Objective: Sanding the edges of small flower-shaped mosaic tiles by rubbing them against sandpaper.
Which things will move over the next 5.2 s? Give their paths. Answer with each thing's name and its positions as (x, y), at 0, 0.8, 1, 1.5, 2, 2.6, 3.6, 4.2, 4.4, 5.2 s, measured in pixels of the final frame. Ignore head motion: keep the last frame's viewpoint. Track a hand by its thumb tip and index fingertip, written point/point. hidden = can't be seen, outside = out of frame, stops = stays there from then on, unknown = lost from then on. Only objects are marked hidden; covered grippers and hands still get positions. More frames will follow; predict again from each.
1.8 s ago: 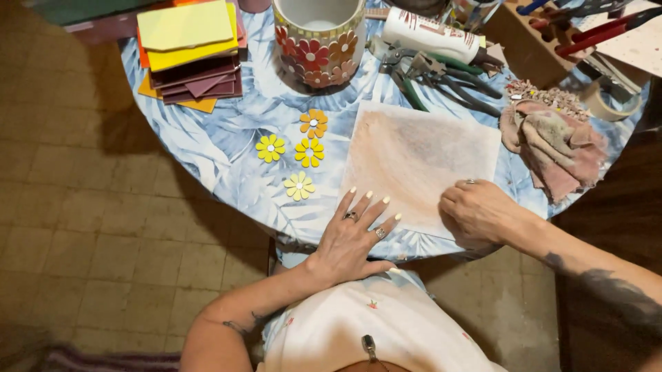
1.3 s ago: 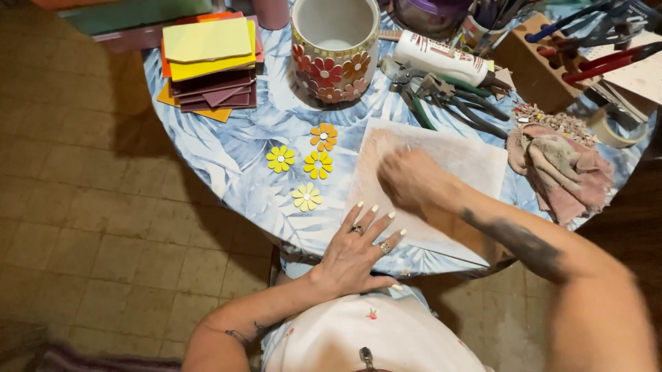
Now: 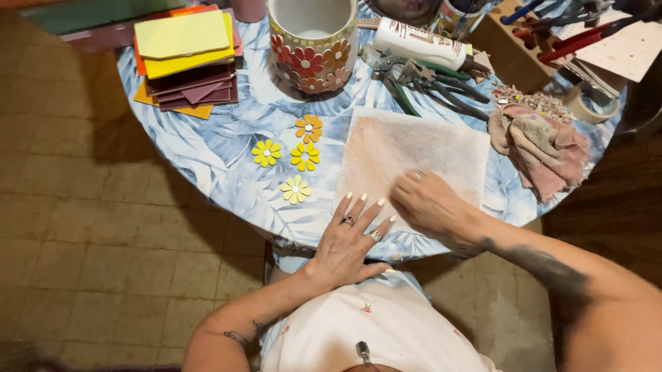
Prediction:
small round white mosaic tile: hidden (400, 177) (401, 177) hidden hidden hidden (422, 156) hidden hidden hidden
left hand: (390, 271)/(393, 220) (401, 182)/(401, 171) (398, 182)/(402, 170) (394, 255)/(392, 219) (395, 265)/(390, 221) (394, 263)/(388, 217) (419, 163)/(421, 150) (402, 221)/(402, 192) (395, 233)/(396, 200) (387, 242)/(395, 201)
right hand: (389, 202)/(400, 201) (405, 176)/(408, 196) (408, 170)/(410, 193) (439, 212)/(445, 210) (363, 147)/(370, 149) (367, 165)/(374, 165) (427, 156)/(425, 178) (438, 192)/(448, 196) (410, 184)/(417, 188) (396, 170)/(402, 172)

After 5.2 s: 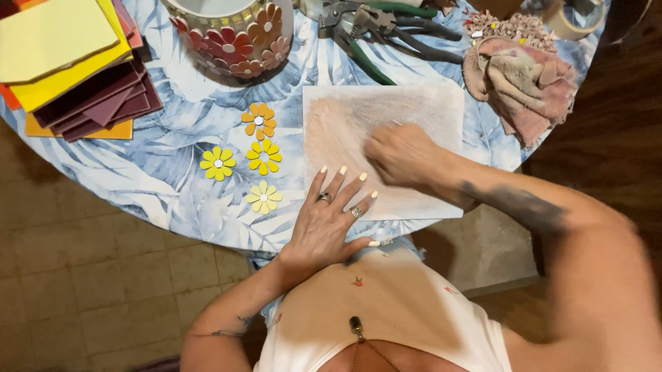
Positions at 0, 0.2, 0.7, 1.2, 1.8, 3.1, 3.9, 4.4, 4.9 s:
left hand: (374, 243)/(375, 196) (375, 245)/(374, 197) (383, 226)/(375, 186) (389, 171)/(388, 153) (381, 226)/(375, 195) (377, 242)/(370, 196) (371, 247)/(368, 196) (378, 182)/(373, 156) (385, 181)/(385, 166)
right hand: (369, 155)/(377, 155) (330, 107)/(339, 106) (417, 151)/(425, 151) (394, 154)/(404, 180) (432, 182)/(440, 184) (350, 147)/(362, 150) (397, 171)/(405, 167) (395, 163)/(399, 183) (399, 165)/(401, 188)

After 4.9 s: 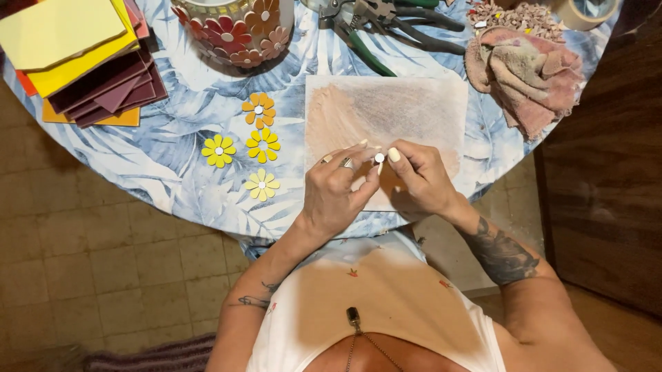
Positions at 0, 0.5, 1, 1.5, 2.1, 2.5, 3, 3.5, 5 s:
small round white mosaic tile: (380, 158) hidden hidden hidden hidden (378, 162) (376, 169) hidden (400, 163)
left hand: (375, 167)/(376, 152) (368, 217)/(366, 183) (366, 225)/(363, 184) (366, 228)/(361, 183) (374, 200)/(364, 170) (372, 177)/(369, 159) (373, 176)/(375, 166) (364, 227)/(363, 187) (377, 205)/(366, 172)
right hand: (391, 152)/(394, 176) (415, 176)/(421, 178) (358, 150)/(368, 150) (327, 109)/(336, 107) (417, 147)/(419, 157) (382, 157)/(389, 184) (377, 163)/(387, 186) (375, 169)/(384, 171) (405, 165)/(407, 173)

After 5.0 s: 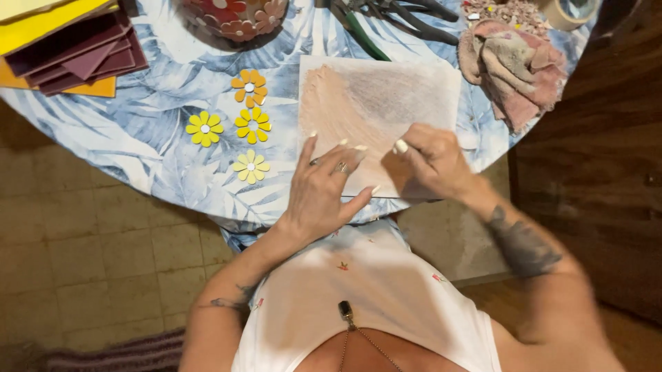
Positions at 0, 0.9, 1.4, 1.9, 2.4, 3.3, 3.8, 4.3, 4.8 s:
small round white mosaic tile: (396, 149) hidden hidden hidden (370, 153) hidden hidden hidden hidden
left hand: (374, 189)/(363, 156) (374, 170)/(376, 157) (356, 209)/(354, 171) (360, 216)/(357, 171) (368, 170)/(360, 149) (358, 202)/(355, 171) (356, 211)/(351, 172) (354, 215)/(350, 171) (364, 209)/(356, 168)
right hand: (402, 150)/(402, 159) (377, 158)/(386, 175) (346, 138)/(351, 140) (419, 169)/(420, 163) (372, 153)/(381, 170) (416, 164)/(419, 165) (341, 120)/(348, 120) (326, 106)/(334, 103) (440, 154)/(440, 149)

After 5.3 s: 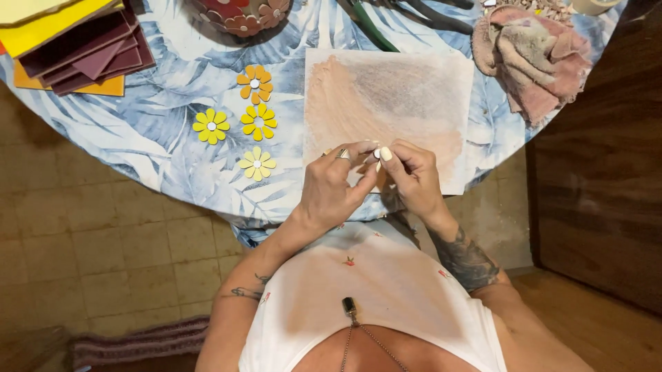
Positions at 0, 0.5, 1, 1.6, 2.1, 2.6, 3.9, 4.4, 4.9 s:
small round white mosaic tile: (378, 154) (376, 163) hidden hidden (379, 158) (380, 164) hidden (406, 126) (404, 101)
left hand: (377, 164)/(373, 149) (373, 172)/(373, 160) (362, 209)/(361, 172) (368, 218)/(362, 173) (377, 172)/(372, 159) (379, 173)/(374, 168) (364, 216)/(357, 177) (392, 144)/(394, 118) (401, 114)/(393, 106)
right hand: (381, 150)/(386, 178) (378, 158)/(385, 178) (370, 150)/(373, 149) (427, 151)/(434, 149) (384, 157)/(393, 180) (381, 160)/(389, 178) (454, 167)/(454, 160) (412, 122)/(422, 136) (411, 93)/(422, 113)

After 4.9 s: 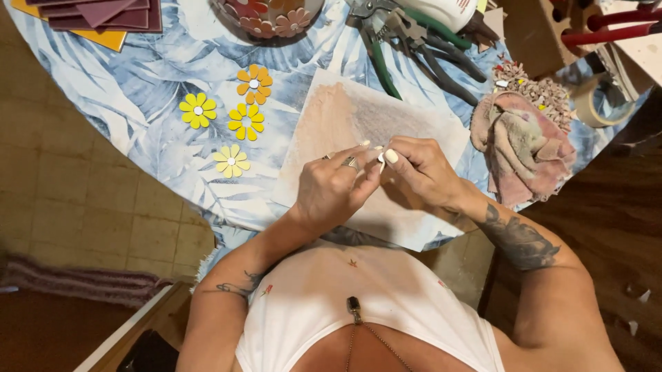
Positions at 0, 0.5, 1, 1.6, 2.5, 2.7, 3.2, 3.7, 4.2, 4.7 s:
small round white mosaic tile: (382, 157) hidden hidden hidden (353, 182) (350, 183) (345, 189) (342, 195) (346, 194) hidden
left hand: (375, 168)/(370, 158) (329, 220)/(339, 193) (318, 236)/(335, 202) (321, 234)/(339, 203) (349, 194)/(353, 178) (345, 191)/(348, 174) (345, 197)/(343, 184) (342, 202)/(339, 193) (337, 206)/(336, 191) (319, 242)/(330, 203)
right hand: (389, 154)/(395, 174) (392, 203)/(396, 205) (344, 119)/(348, 129) (331, 115)/(340, 118) (355, 181)/(347, 203) (354, 179)/(340, 200) (360, 193)/(337, 198) (347, 187)/(344, 206) (346, 190)/(346, 208) (346, 183)/(352, 187)

